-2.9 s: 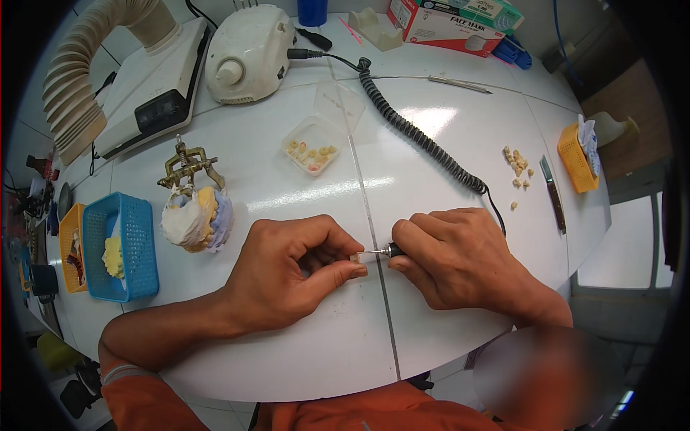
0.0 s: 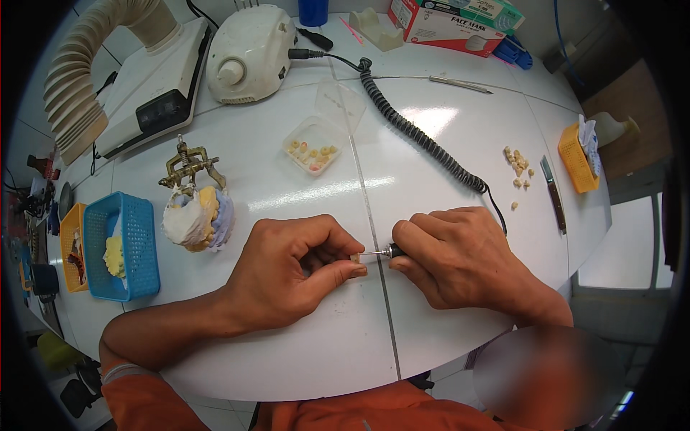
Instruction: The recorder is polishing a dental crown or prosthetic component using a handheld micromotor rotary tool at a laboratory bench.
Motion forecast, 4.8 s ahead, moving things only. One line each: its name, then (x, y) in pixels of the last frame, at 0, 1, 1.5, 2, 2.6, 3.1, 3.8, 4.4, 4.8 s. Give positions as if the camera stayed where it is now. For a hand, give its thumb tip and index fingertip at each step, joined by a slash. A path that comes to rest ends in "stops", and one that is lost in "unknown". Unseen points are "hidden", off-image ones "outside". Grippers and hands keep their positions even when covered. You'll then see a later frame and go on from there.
black micromotor handpiece: hidden hidden (393, 251) (392, 252) (392, 252) (398, 240) (407, 215) (391, 163) (394, 203)
small ivory dental crown: (356, 259) (355, 259) (355, 259) (355, 259) (354, 258) (355, 246) (354, 232) (342, 202) (350, 219)
left hand: (352, 269)/(351, 255) (354, 270)/(353, 255) (355, 271)/(352, 254) (353, 271)/(352, 256) (351, 269)/(350, 254) (348, 256)/(352, 233) (347, 239)/(348, 227) (338, 212)/(347, 198) (342, 230)/(341, 218)

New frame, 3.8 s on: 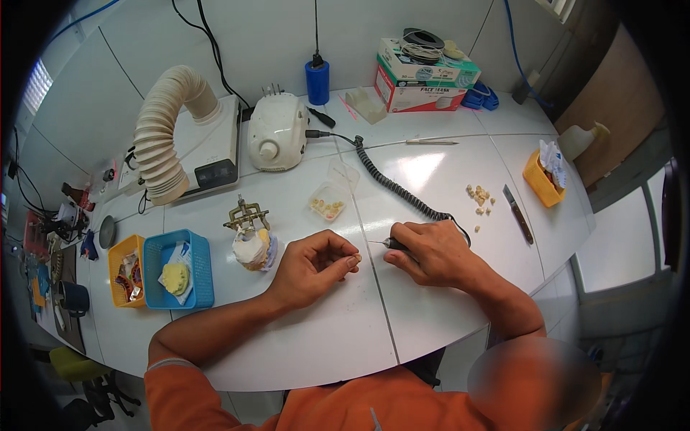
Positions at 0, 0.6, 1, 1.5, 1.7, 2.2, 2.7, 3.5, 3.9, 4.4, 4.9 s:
black micromotor handpiece: (394, 244) (379, 209) (383, 236) (382, 256) (381, 257) (384, 259) stops
small ivory dental crown: (357, 258) (348, 237) (354, 248) (352, 256) (354, 262) (360, 269) stops
left hand: (353, 262)/(353, 255) (345, 244)/(351, 235) (349, 255)/(347, 248) (352, 267)/(354, 251) (352, 269)/(356, 254) (354, 278)/(353, 268) (354, 273)/(357, 265) stops
right hand: (386, 254)/(403, 246) (374, 224)/(385, 212) (381, 245)/(385, 236) (370, 271)/(392, 257) (366, 276)/(387, 254) (362, 280)/(397, 257) stops

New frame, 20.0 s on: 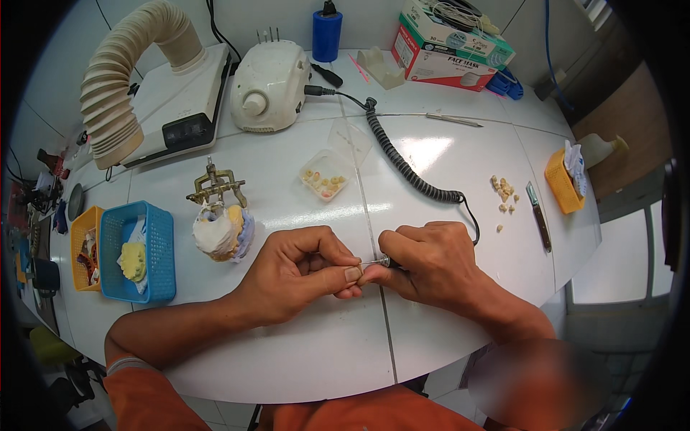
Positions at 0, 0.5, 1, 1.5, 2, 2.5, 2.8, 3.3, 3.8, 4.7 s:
black micromotor handpiece: (389, 262) (389, 262) (389, 263) (389, 263) (388, 263) (389, 264) (390, 265) (386, 263) (402, 256) (404, 301)

